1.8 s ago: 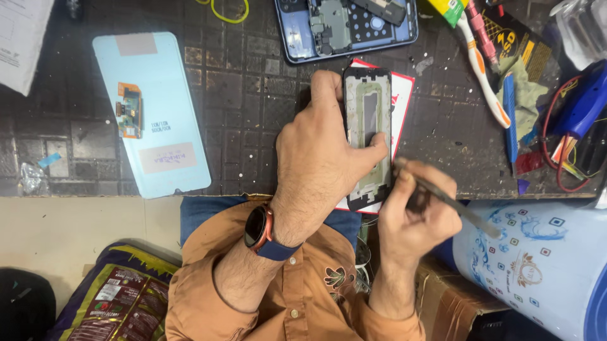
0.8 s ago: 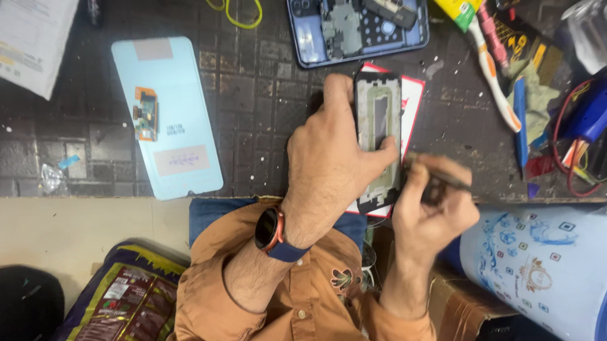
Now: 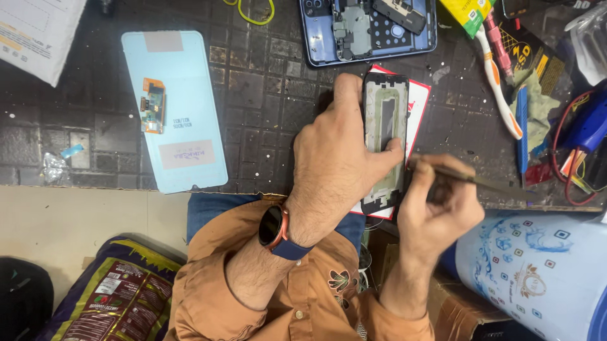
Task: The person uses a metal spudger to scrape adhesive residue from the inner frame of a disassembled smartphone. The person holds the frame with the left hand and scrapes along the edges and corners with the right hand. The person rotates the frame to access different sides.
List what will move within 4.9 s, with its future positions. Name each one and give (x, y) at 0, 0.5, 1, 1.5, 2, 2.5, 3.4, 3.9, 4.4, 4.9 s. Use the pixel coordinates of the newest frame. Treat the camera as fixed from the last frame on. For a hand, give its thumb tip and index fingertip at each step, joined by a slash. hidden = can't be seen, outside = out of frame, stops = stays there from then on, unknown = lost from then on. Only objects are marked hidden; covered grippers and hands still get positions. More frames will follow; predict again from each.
black and grey smartphone inner frame: (385, 142) (386, 175) (388, 206) (386, 205) (384, 190) (385, 181) (386, 167) (383, 170) (363, 162) (381, 171)
metal tweezers: (470, 179) (466, 189) (464, 238) (462, 213) (462, 228) (464, 213) (425, 166) (466, 174) (464, 180) (525, 192)
red and white WD Combo box: (397, 145) (397, 145) (397, 145) (397, 145) (397, 145) (397, 145) (397, 145) (397, 145) (428, 152) (461, 123)
left hand: (397, 141)/(360, 94) (399, 171)/(365, 128) (403, 202)/(369, 164) (398, 201)/(364, 160) (398, 186)/(362, 143) (398, 176)/(363, 134) (401, 167)/(363, 121) (394, 175)/(357, 132) (384, 168)/(346, 117) (395, 167)/(374, 119)
right hand: (427, 159)/(431, 159) (422, 174)/(428, 173) (426, 209)/(433, 209) (420, 201)/(425, 199) (421, 201)/(427, 198) (421, 193)/(426, 189) (406, 174)/(414, 171) (447, 181)/(443, 190) (415, 194)/(458, 192) (476, 207)/(486, 201)

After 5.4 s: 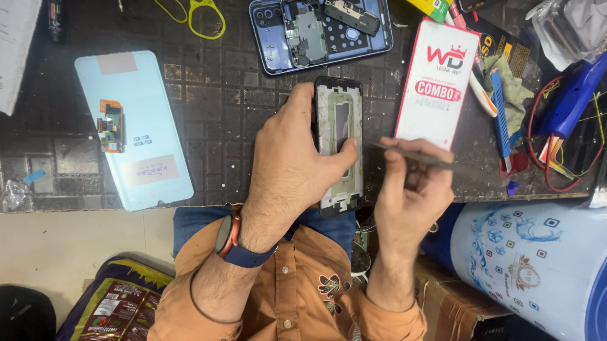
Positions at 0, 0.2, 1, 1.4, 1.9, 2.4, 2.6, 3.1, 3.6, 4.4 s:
black and grey smartphone inner frame: (339, 145) (339, 146) (336, 144) (334, 145) (330, 149) (328, 148) (322, 155) (307, 174) (313, 171) (300, 121)
metal tweezers: (429, 161) (431, 152) (420, 155) (416, 162) (414, 168) (412, 175) (421, 207) (388, 179) (372, 182) (410, 180)
blue phone back housing: (322, 31) (322, 31) (322, 31) (322, 31) (322, 31) (322, 31) (322, 31) (322, 31) (322, 31) (306, 14)
left hand: (352, 140)/(322, 95) (352, 139)/(320, 94) (348, 138)/(316, 90) (350, 140)/(316, 93) (347, 153)/(336, 99) (345, 154)/(329, 108) (340, 159)/(307, 102) (322, 195)/(272, 138) (300, 216)/(277, 140) (335, 153)/(244, 92)
right hand: (394, 150)/(407, 147) (386, 141)/(401, 139) (378, 140)/(393, 137) (374, 139)/(387, 140) (374, 144)/(382, 144) (375, 150)/(389, 147) (377, 168)/(397, 169) (350, 151)/(363, 146) (336, 158)/(350, 165) (370, 151)/(382, 148)

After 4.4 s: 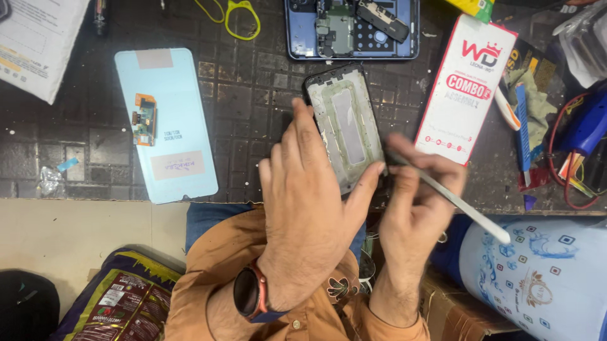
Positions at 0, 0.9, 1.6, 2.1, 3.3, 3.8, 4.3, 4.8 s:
black and grey smartphone inner frame: (345, 133) (349, 152) (349, 150) stops
metal tweezers: (448, 195) (425, 185) (430, 183) (430, 185) (435, 162) (418, 233) (380, 256) (373, 255)
left hand: (378, 166)/(292, 101) (355, 140)/(327, 145) (359, 138)/(335, 142) (359, 139)/(332, 143) (358, 136)/(329, 142) (357, 135)/(332, 141) (357, 137)/(331, 135) (356, 135)/(333, 132)
right hand: (408, 164)/(419, 162) (390, 170)/(398, 166) (392, 169)/(400, 164) (388, 167)/(394, 163) (388, 161)/(393, 158) (386, 198)/(394, 193) (364, 218)/(373, 224) (362, 223)/(371, 226)

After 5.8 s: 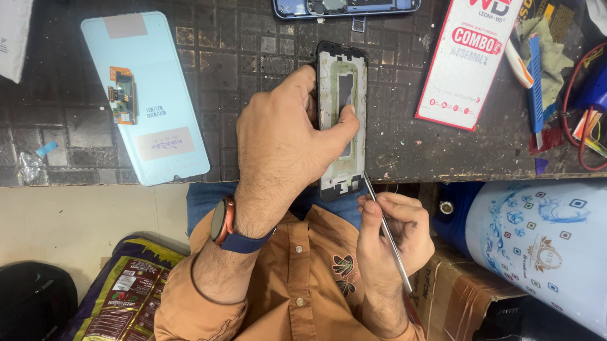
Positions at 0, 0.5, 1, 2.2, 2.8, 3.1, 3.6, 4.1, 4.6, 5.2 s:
metal tweezers: (387, 233) (384, 235) (381, 234) (383, 215) (390, 215) (389, 216) (399, 175) (395, 186) (403, 141) (410, 122)
left hand: (351, 108)/(327, 108) (351, 109)/(324, 110) (350, 109)/(327, 108) (354, 107)/(334, 102) (356, 104)/(339, 97) (357, 106)/(338, 98) stops
right hand: (369, 200)/(383, 204) (368, 203)/(382, 204) (366, 199)/(378, 208) (366, 179)/(379, 192) (369, 174)/(381, 183) (369, 171)/(384, 183) (372, 144)/(389, 153) (376, 135)/(392, 146) (378, 108)/(392, 116) (380, 88)/(393, 97)

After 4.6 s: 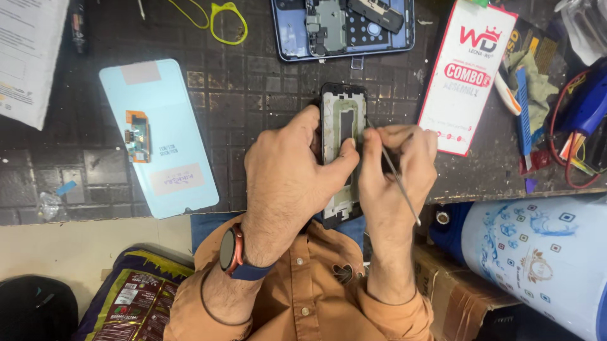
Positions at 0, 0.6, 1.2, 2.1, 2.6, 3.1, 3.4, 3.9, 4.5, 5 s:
metal tweezers: (394, 172) (400, 156) (400, 173) (394, 224) (385, 229) (404, 249) (413, 242) (378, 258) stops
right hand: (370, 141)/(383, 150) (371, 122)/(384, 132) (370, 124)/(382, 134) (364, 179)/(379, 192) (360, 181)/(374, 198) (377, 203)/(389, 209) (388, 223)/(403, 215) (364, 233)/(379, 242) stops

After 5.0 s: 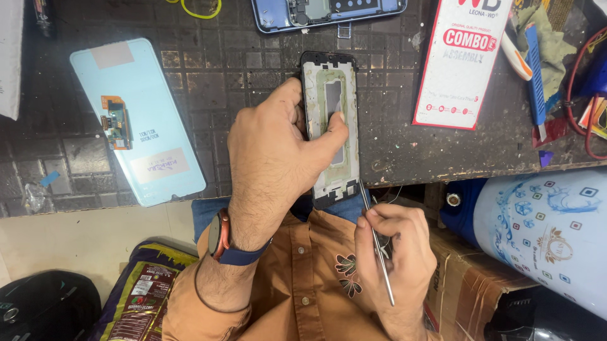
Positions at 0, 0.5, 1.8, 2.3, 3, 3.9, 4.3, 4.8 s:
metal tweezers: (377, 243) (375, 238) (377, 210) (379, 217) (376, 178) (383, 157) (385, 123) (427, 100)
left hand: (341, 116)/(325, 106) (340, 117)/(322, 105) (339, 112)/(322, 104) (341, 113)/(322, 108) (341, 113)/(317, 112) (344, 117)/(316, 118) (343, 114)/(319, 111) (344, 114)/(319, 109)
right hand: (362, 220)/(376, 226) (362, 211)/(373, 214) (362, 185)/(376, 192) (362, 179)/(378, 184) (361, 148)/(377, 153) (363, 112)/(378, 122) (363, 88)/(379, 96) (369, 70)/(383, 62)

